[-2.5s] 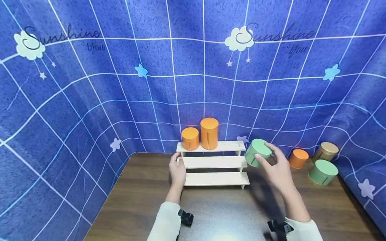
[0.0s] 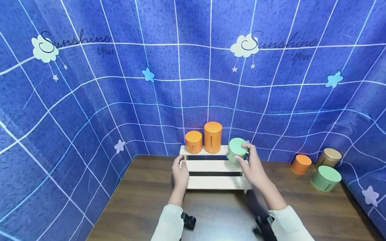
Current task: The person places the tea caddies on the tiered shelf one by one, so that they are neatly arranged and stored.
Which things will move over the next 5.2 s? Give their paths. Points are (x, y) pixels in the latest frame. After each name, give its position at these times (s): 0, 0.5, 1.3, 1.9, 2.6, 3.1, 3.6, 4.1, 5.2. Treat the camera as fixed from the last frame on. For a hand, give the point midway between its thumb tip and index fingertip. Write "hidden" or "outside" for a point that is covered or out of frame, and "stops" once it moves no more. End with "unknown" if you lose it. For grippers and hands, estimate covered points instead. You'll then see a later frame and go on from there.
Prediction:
green cylindrical tea caddy: (237, 150) (234, 145) (232, 145) stops
right hand: (235, 151) (231, 144) (228, 145) (229, 142) (228, 143) (229, 143) (230, 144) (231, 145) (252, 150)

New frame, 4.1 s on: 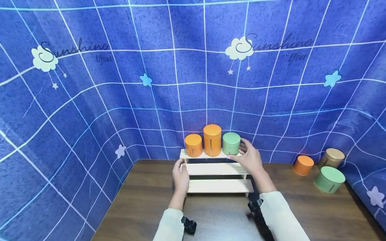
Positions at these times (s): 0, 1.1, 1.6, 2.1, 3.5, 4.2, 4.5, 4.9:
right hand: (230, 148) (252, 152) (269, 149) (285, 151) (309, 162) (314, 166) (313, 170) (315, 174)

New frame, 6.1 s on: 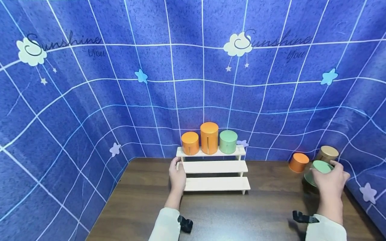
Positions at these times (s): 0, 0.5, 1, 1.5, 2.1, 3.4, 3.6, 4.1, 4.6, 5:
green cylindrical tea caddy: (318, 173) (314, 167) (306, 161) (298, 159) (285, 155) (263, 154) (260, 154) (252, 155) (245, 158) (238, 161)
right hand: (320, 165) (317, 158) (305, 151) (297, 149) (283, 150) (262, 149) (259, 149) (251, 150) (243, 153) (234, 157)

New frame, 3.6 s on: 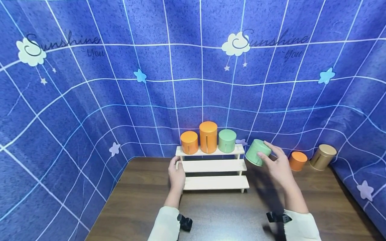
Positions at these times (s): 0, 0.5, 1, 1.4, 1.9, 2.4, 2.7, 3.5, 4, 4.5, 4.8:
green cylindrical tea caddy: (258, 153) (250, 154) (243, 157) (236, 160) (223, 166) (214, 167) (207, 168) (194, 165) (190, 164) stops
right hand: (258, 148) (250, 149) (241, 152) (233, 155) (218, 163) (210, 166) (203, 168) (190, 164) stops

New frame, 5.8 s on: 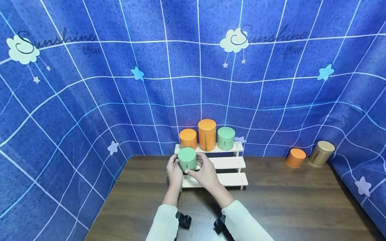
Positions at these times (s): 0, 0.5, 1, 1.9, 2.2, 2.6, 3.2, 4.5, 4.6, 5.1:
right hand: (186, 162) (186, 162) (185, 162) (198, 163) (209, 169) (224, 169) (255, 159) (290, 154) stops

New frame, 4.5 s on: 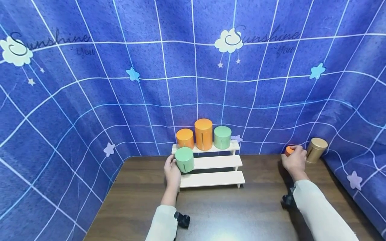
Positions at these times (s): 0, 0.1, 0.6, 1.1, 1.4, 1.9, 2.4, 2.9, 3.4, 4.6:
small orange tea caddy: (291, 153) (291, 154) (289, 155) (280, 153) (276, 155) (267, 157) (261, 159) (247, 158) (234, 160) (212, 163)
right hand: (285, 152) (286, 153) (287, 152) (279, 150) (274, 151) (263, 150) (255, 150) (245, 151) (230, 155) (209, 161)

